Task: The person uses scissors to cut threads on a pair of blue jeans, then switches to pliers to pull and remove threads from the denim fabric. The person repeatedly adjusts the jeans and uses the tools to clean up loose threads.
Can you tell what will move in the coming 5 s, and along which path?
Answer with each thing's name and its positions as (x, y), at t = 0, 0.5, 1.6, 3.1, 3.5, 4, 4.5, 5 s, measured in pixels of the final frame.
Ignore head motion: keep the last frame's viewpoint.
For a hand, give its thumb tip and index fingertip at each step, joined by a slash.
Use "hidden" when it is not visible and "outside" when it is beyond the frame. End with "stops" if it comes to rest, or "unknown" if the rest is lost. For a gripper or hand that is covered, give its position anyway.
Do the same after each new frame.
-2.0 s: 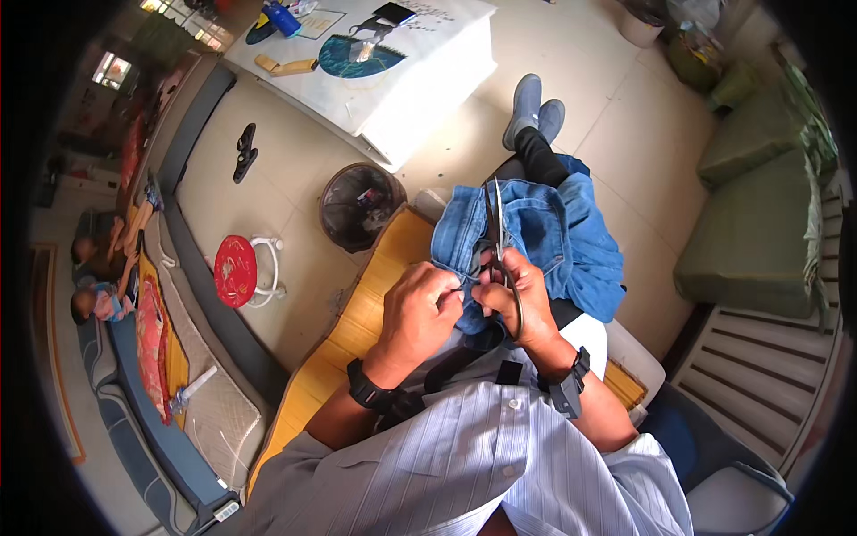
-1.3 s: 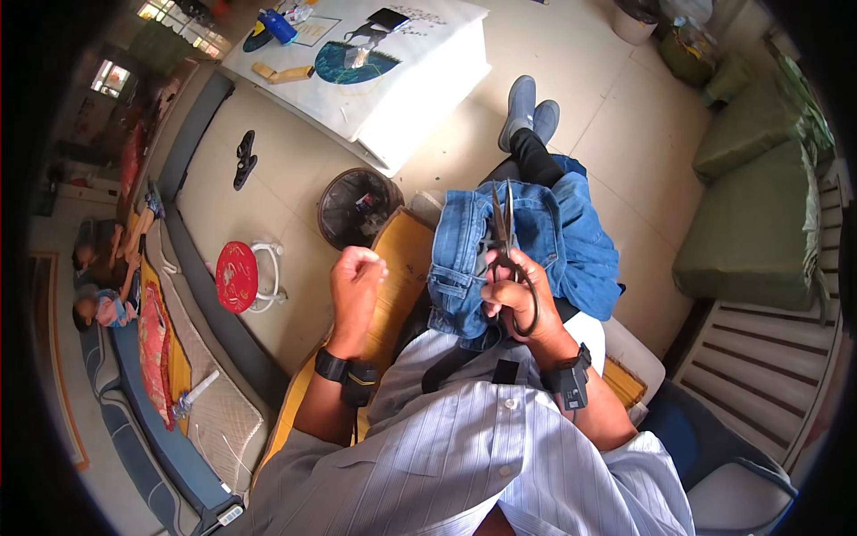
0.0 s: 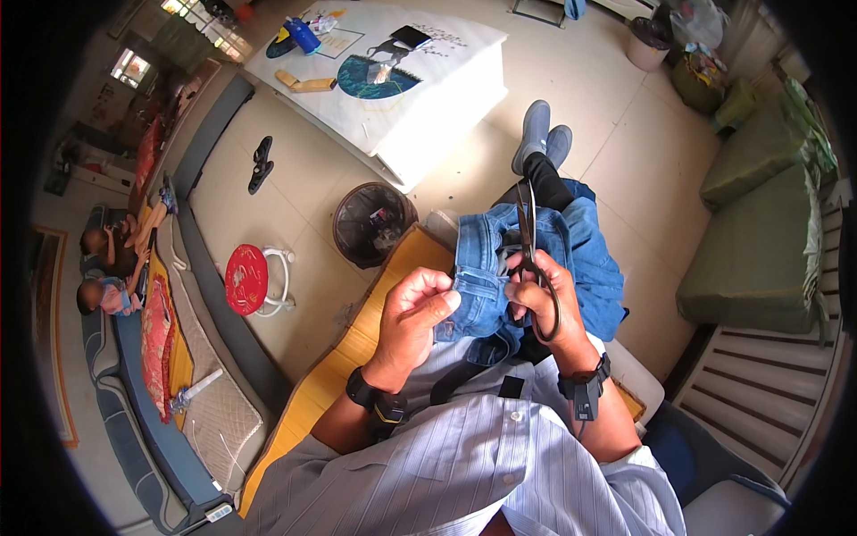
blue denim jeans: (541, 257) (540, 253) (538, 261) (523, 271) (514, 269) (534, 266) (523, 251) (569, 250)
large metal scissors: (530, 259) (534, 257) (512, 309) (530, 271) (584, 284) (570, 282) (598, 264) (685, 227)
left hand: (452, 296)/(447, 285) (457, 298)/(452, 288) (468, 296)/(462, 292) (436, 304)/(445, 297) (428, 284)/(444, 271) (453, 245)/(470, 230) (416, 231)/(447, 198) (501, 267)/(513, 244)
right hand: (517, 290)/(510, 266) (513, 284)/(510, 263) (540, 325)/(539, 304) (512, 296)/(516, 275) (552, 307)/(568, 276) (570, 301)/(583, 271) (586, 292)/(595, 259) (668, 266)/(664, 220)

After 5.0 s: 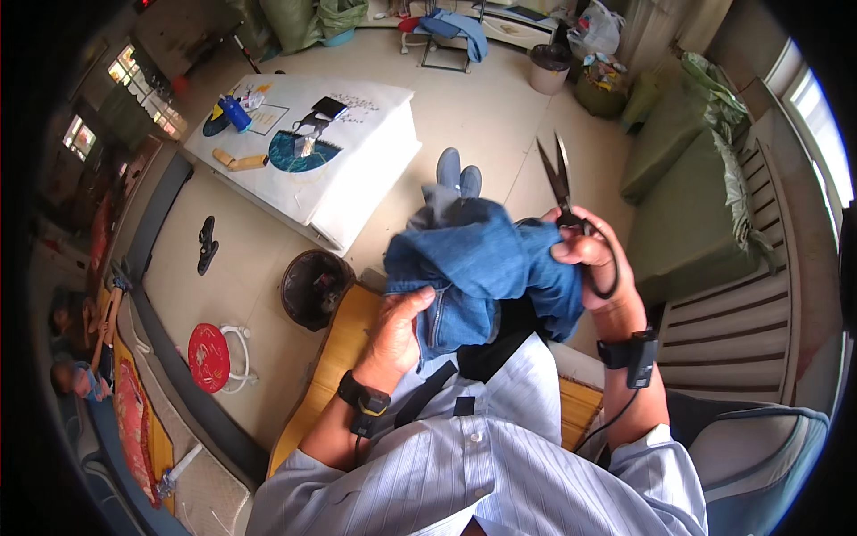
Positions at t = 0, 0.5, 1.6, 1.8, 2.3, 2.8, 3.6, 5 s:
blue denim jeans: (475, 265) (459, 309) (477, 288) (489, 268) (441, 284) (440, 289) (450, 281) (441, 280)
large metal scissors: (570, 217) (533, 300) (607, 241) (638, 201) (577, 265) (537, 281) (541, 253) (513, 252)
left hand: (423, 293)/(432, 273) (431, 325)/(435, 315) (426, 272)/(433, 258) (420, 256)/(426, 240) (347, 270)/(355, 266) (373, 320)/(371, 309) (411, 328)/(418, 312) (399, 321)/(402, 320)
right hand: (562, 253)/(551, 217) (511, 309)/(526, 279) (590, 280)/(588, 246) (627, 233)/(617, 201) (566, 281)/(567, 266) (527, 291)/(535, 273) (528, 252)/(528, 254) (504, 288)/(503, 252)

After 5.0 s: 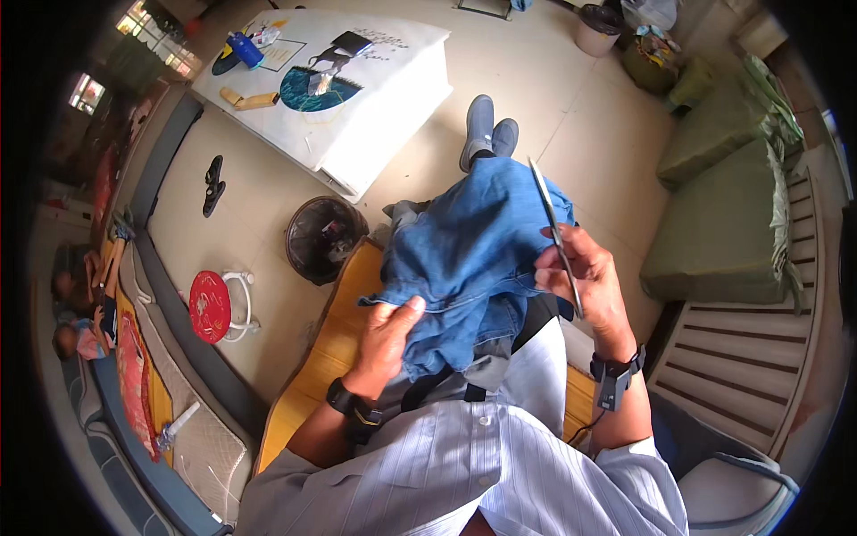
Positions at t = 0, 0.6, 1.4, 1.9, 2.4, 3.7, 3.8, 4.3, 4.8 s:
large metal scissors: (557, 237) (504, 268) (476, 271) (469, 278) (484, 275) (495, 284) (493, 285) (490, 316) (479, 309)
left hand: (416, 299)/(419, 297) (425, 306)/(430, 287) (455, 335)/(461, 317) (454, 346)/(454, 331) (379, 308)/(412, 319) (405, 303)/(406, 300) (405, 303)/(406, 300) (401, 296)/(397, 295) (405, 303)/(400, 301)
right hand: (540, 278)/(545, 235) (492, 302)/(497, 263) (465, 308)/(467, 274) (452, 309)/(458, 280) (466, 314)/(469, 277) (487, 326)/(482, 288) (486, 325)/(480, 290) (511, 341)/(498, 312) (506, 332)/(492, 303)

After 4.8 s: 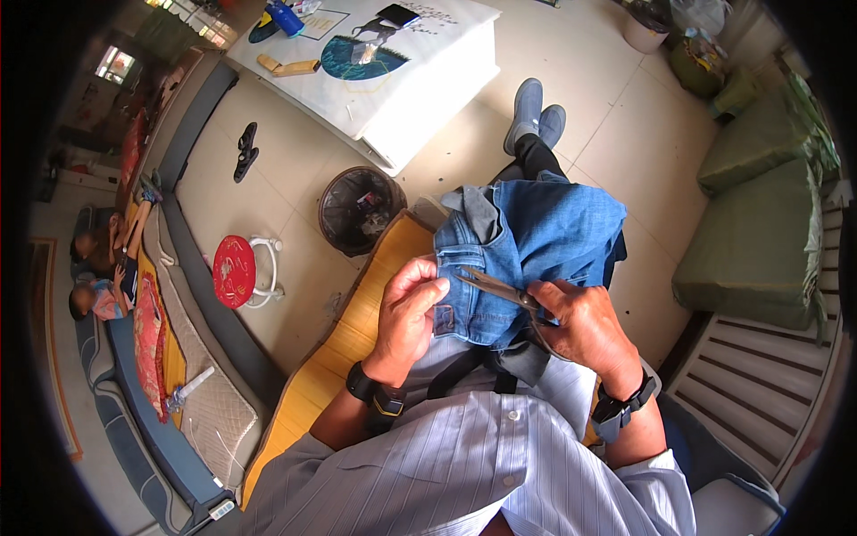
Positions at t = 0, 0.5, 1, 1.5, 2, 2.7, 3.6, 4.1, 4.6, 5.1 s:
large metal scissors: (520, 297) (519, 307) (519, 304) (531, 286) (524, 266) (528, 265) (528, 318) (524, 322) (524, 322) (531, 321)
left hand: (444, 284)/(439, 282) (442, 285)/(439, 280) (441, 294)/(441, 274) (443, 294)/(435, 263) (443, 311)/(443, 263) (448, 321)/(448, 285) (470, 289)/(479, 269) (487, 301)/(490, 275) unknown
right hand: (544, 324)/(534, 292) (541, 328)/(531, 302) (533, 328)/(529, 300) (523, 321)/(531, 287) (498, 297)/(514, 269) (502, 300)/(513, 266) (507, 349)/(541, 314) (509, 355)/(543, 323) (513, 353)/(544, 323) (509, 354)/(535, 329)

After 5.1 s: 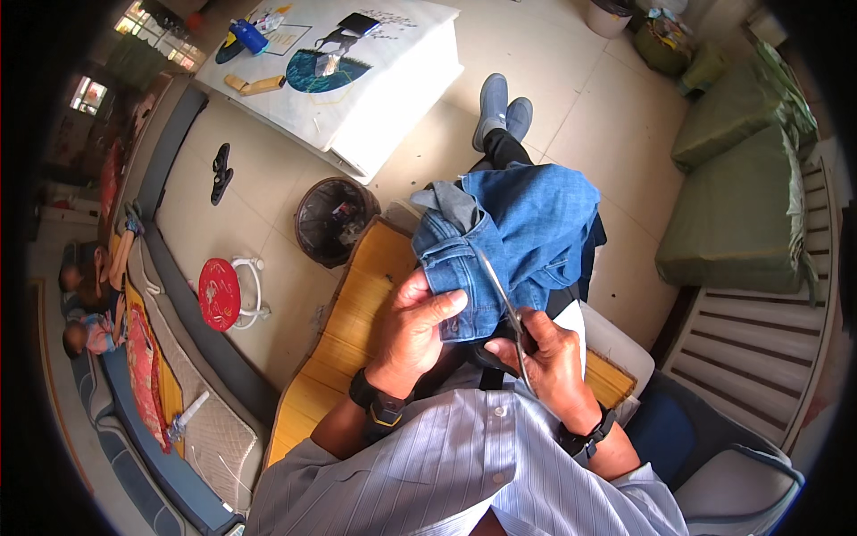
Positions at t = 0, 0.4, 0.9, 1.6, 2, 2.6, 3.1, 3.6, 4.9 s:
large metal scissors: (510, 314) (519, 314) (517, 323) (496, 345) (491, 340) stops
left hand: (460, 296)/(461, 270) (459, 325)/(450, 269) (420, 299)/(414, 267) (416, 301)/(413, 259) (417, 303)/(416, 268) (418, 302)/(415, 271) (422, 305)/(419, 278) (420, 299)/(416, 282) (418, 294)/(414, 296)
right hand: (491, 348)/(516, 321) (507, 340)/(518, 313) (499, 356)/(504, 324) (506, 375)/(485, 365) (504, 363)/(476, 362) (508, 360)/(477, 363) (499, 364)/(475, 363) (493, 364)/(478, 360) (495, 362)/(473, 365)

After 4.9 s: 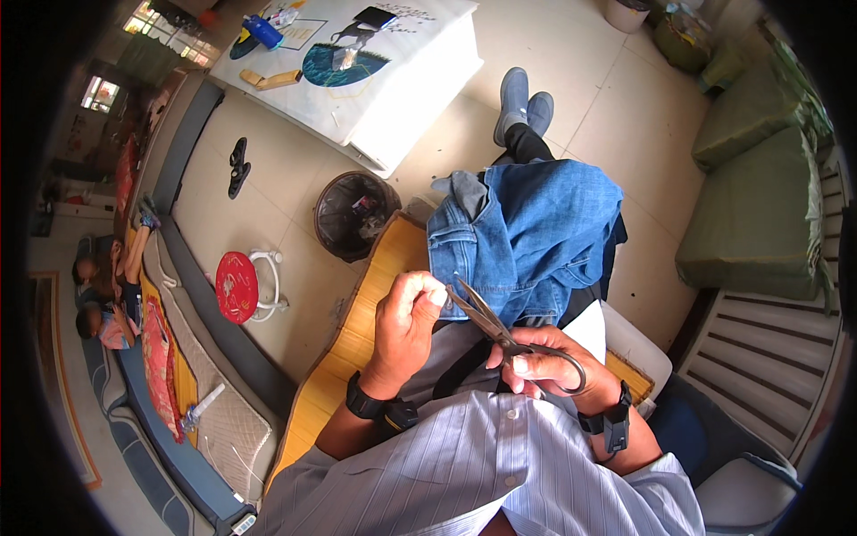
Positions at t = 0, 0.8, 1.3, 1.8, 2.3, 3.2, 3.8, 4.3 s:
large metal scissors: (508, 343) (499, 345) (497, 343) (512, 336) (527, 324) (524, 322) (529, 321) (531, 328)
left hand: (440, 292)/(436, 294) (436, 292)/(433, 292) (436, 293)/(432, 295) (431, 293)/(427, 293) (391, 266)/(394, 269) (431, 284)/(432, 269) (436, 288)/(438, 266) (450, 296)/(449, 259)
right hand: (516, 363)/(494, 365) (498, 365)/(484, 370) (498, 361)/(484, 369) (520, 356)/(498, 361) (532, 343)/(513, 346) (519, 347)/(510, 338) (517, 354)/(531, 331) (516, 359)/(529, 336)

